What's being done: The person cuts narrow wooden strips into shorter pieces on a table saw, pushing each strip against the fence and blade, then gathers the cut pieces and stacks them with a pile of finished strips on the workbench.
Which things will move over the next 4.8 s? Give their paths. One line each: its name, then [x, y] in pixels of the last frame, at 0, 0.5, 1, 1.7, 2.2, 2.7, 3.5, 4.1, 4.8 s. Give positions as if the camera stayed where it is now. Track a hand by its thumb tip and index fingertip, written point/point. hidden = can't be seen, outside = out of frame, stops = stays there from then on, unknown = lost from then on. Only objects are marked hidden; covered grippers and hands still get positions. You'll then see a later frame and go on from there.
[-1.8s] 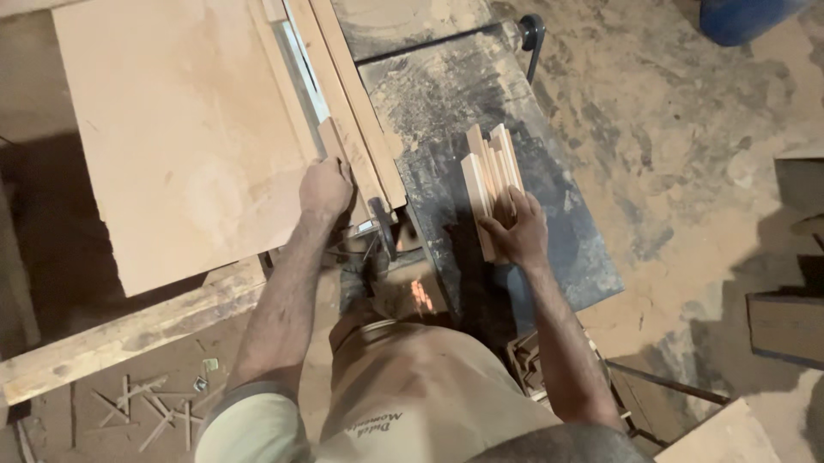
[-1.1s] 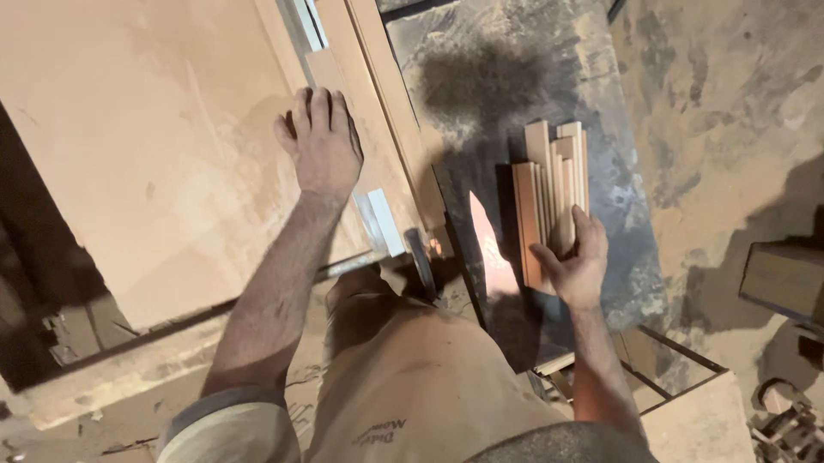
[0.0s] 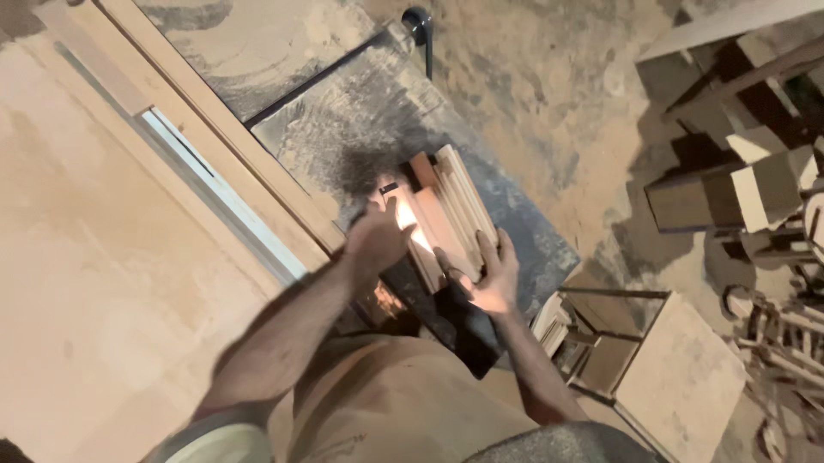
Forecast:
bundle of wooden strips: [444, 221] [424, 180] [427, 202] [425, 205] [431, 208] [418, 201] [416, 200] [428, 203] [440, 219]
narrow wooden strip: [412, 238] [401, 235] [267, 261] [283, 261] [187, 157] [118, 82] [118, 82] hidden hidden
narrow wooden strip: hidden hidden hidden hidden hidden hidden [262, 256] [277, 246] [179, 142]
left hand: [405, 226]/[383, 200] [406, 226]/[377, 180] [253, 259]/[220, 236] [283, 257]/[264, 238] [183, 150]/[159, 129] [289, 139]/[299, 143] [270, 254]/[258, 251] [276, 246]/[257, 228] [158, 128]/[139, 107]
right hand: [451, 271]/[483, 227] [424, 226]/[435, 191] [435, 255]/[445, 219] [428, 249]/[440, 201] [433, 252]/[449, 207] [418, 245]/[440, 203] [413, 230]/[429, 197] [426, 235]/[440, 191] [438, 254]/[453, 210]

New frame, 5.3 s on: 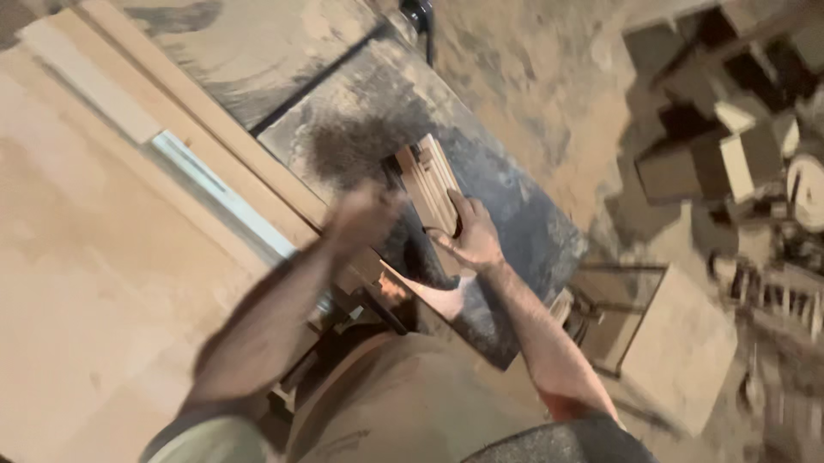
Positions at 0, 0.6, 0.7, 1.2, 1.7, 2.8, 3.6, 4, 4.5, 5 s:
bundle of wooden strips: [433, 199] [421, 195] [419, 195] [422, 203] [436, 216] [422, 210] [422, 201] [429, 204] [442, 213] [434, 227]
narrow wooden strip: hidden [374, 219] [318, 247] [294, 269] [289, 257] [114, 100] [114, 100] [114, 100] hidden hidden
narrow wooden strip: hidden hidden hidden hidden hidden hidden [274, 270] [295, 255] [252, 226] [116, 110]
left hand: [387, 194]/[372, 194] [349, 196]/[336, 195] [293, 225]/[283, 226] [298, 253]/[291, 246] [291, 257]/[272, 244] [424, 207]/[406, 217] [273, 252]/[263, 254] [297, 254]/[274, 239] [261, 226]/[240, 209] [113, 90]/[95, 70]
right hand: [429, 237]/[452, 192] [422, 230]/[436, 185] [423, 231]/[434, 184] [429, 242]/[434, 201] [445, 254]/[452, 214] [432, 252]/[446, 208] [425, 228]/[432, 189] [432, 231]/[439, 192] [449, 250]/[460, 209] [444, 252]/[460, 212]

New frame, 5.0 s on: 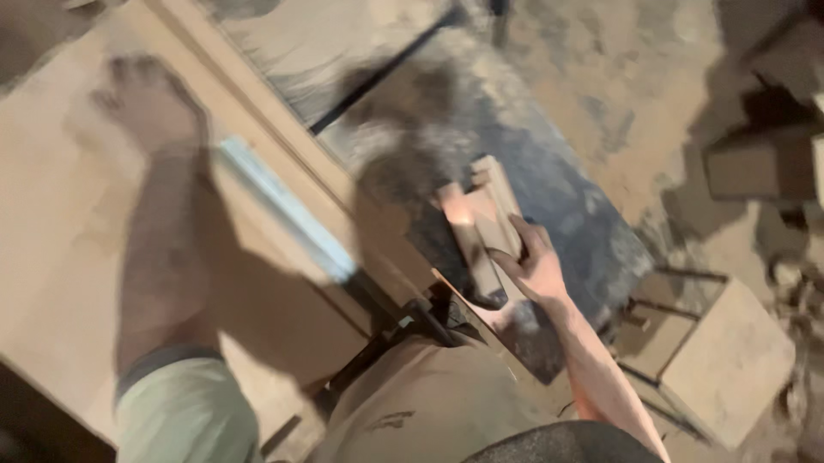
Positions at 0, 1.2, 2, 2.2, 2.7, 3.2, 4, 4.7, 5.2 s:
bundle of wooden strips: [487, 229] [508, 182] [525, 200] [528, 199] [515, 190] [513, 186] [508, 178] [520, 186] [509, 190]
narrow wooden strip: [180, 96] [213, 122] hidden hidden hidden hidden hidden hidden hidden
narrow wooden strip: hidden [351, 281] [293, 205] [245, 153] [201, 110] [201, 110] [201, 110] [201, 110] hidden
narrow wooden strip: hidden hidden hidden hidden hidden [495, 198] [338, 247] [320, 223] [180, 95]
left hand: [177, 73]/[160, 50] [343, 257]/[296, 251] [293, 193]/[273, 180] [247, 145]/[219, 128] [356, 115]/[348, 127] [498, 191]/[494, 198] [324, 234]/[321, 237] [313, 220]/[295, 199] [178, 81]/[171, 75]
right hand: [495, 256]/[516, 215] [508, 211]/[526, 177] [526, 234]/[546, 197] [527, 234]/[548, 196] [517, 222]/[537, 193] [509, 209]/[525, 169] [506, 194]/[521, 156] [523, 207]/[542, 173] [509, 228]/[532, 199]

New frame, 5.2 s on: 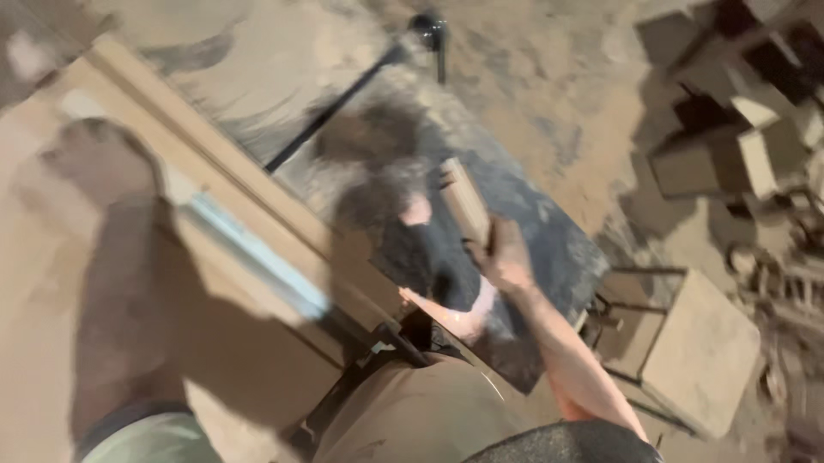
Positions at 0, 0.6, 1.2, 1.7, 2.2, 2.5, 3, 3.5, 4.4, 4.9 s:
bundle of wooden strips: [466, 208] [446, 222] [458, 226] [460, 241] [450, 231] [452, 229] [455, 234] [461, 240] [472, 250] [452, 243]
narrow wooden strip: [129, 148] [117, 128] [117, 128] [117, 128] [117, 128] [117, 128] [117, 128] [117, 128] hidden hidden
narrow wooden strip: hidden hidden [372, 319] [332, 310] [297, 302] [327, 297] [321, 288] [281, 257] [176, 171] [136, 149]
left hand: [126, 135]/[119, 129] [458, 252]/[435, 235] [339, 299]/[343, 279] [319, 200]/[301, 207] [283, 284]/[281, 289] [318, 288]/[300, 283] [312, 279]/[282, 260] [276, 258]/[250, 235] [178, 139]/[135, 109] [413, 286]/[417, 268]
right hand: [470, 245]/[489, 214] [450, 263]/[467, 235] [469, 276]/[476, 243] [478, 284]/[477, 260] [475, 271]/[477, 249] [474, 267]/[479, 245] [477, 270]/[482, 247] [486, 274]/[493, 252] [486, 296]/[491, 278] [481, 295]/[474, 280]

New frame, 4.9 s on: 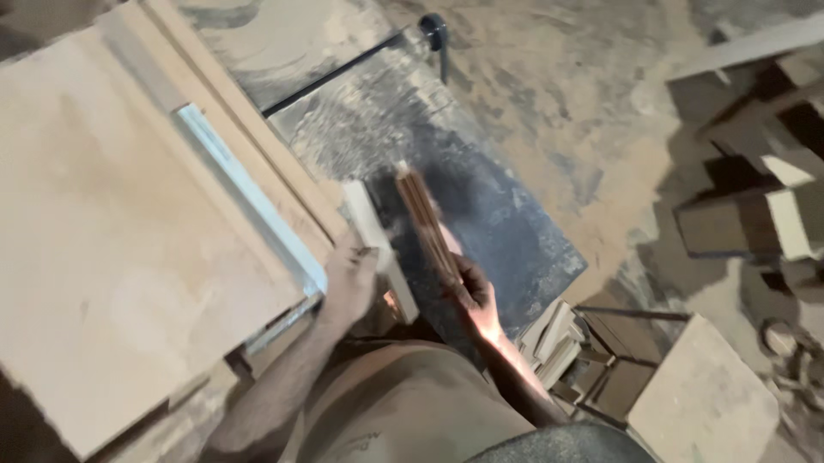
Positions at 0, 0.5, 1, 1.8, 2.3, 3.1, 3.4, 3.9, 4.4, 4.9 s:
bundle of wooden strips: [427, 225] [427, 238] [434, 251] [416, 239] [385, 269] [425, 233] [427, 239] [438, 250] [382, 213] [411, 240]
narrow wooden strip: [380, 251] [299, 257] [257, 203] [197, 115] [160, 60] hidden hidden hidden hidden hidden
narrow wooden strip: hidden hidden hidden hidden [356, 237] [291, 254] [262, 220] [183, 119] [150, 74] [150, 74]
left hand: [375, 249]/[383, 233] [283, 243]/[272, 233] [262, 220]/[246, 200] [354, 162]/[347, 131] [360, 269]/[349, 243] [294, 248]/[277, 235] [267, 215]/[250, 199] [160, 99]/[152, 81] [306, 171]/[322, 156] [272, 253]/[248, 238]
right hand: [449, 280]/[446, 266] [447, 281]/[449, 262] [457, 292]/[457, 273] [425, 282]/[428, 264] [395, 303]/[392, 284] [447, 273]/[450, 257] [451, 278]/[452, 261] [456, 287]/[459, 266] [407, 273]/[398, 255] [436, 272]/[434, 262]

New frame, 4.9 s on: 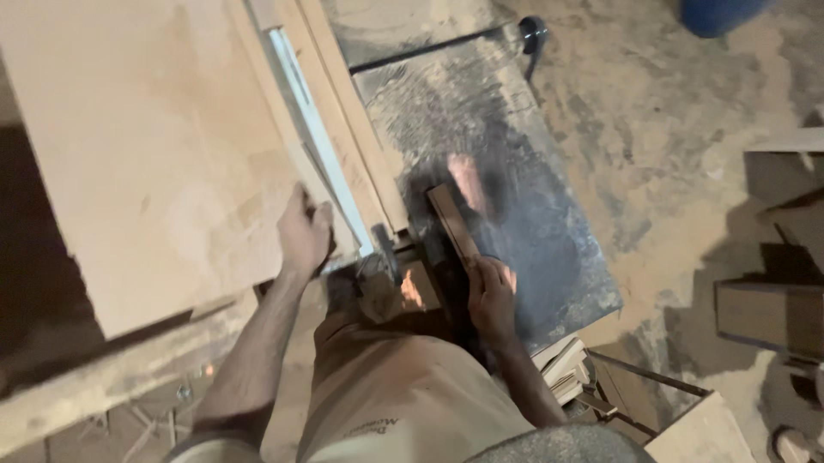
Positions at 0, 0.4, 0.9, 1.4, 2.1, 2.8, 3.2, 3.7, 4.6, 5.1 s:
bundle of wooden strips: [456, 231] [450, 239] [454, 257] [461, 240] hidden hidden hidden hidden hidden hidden
narrow wooden strip: [319, 199] [333, 189] [292, 104] [281, 69] [261, 4] hidden hidden hidden hidden hidden
narrow wooden strip: hidden hidden hidden hidden [342, 200] [312, 148] outside hidden hidden hidden
narrow wooden strip: hidden hidden hidden hidden hidden hidden hidden hidden [554, 434] [574, 376]
left hand: [322, 205]/[303, 184] [342, 198]/[326, 172] [296, 101]/[282, 76] unknown
right hand: [472, 271]/[473, 260] [465, 285]/[471, 270] [465, 302]/[472, 278] [472, 284]/[482, 267] [444, 269]/[455, 247] [454, 294]/[460, 273] [450, 290]/[460, 271] [442, 289]/[462, 282] [550, 437]/[546, 438] [578, 397]/[579, 399]

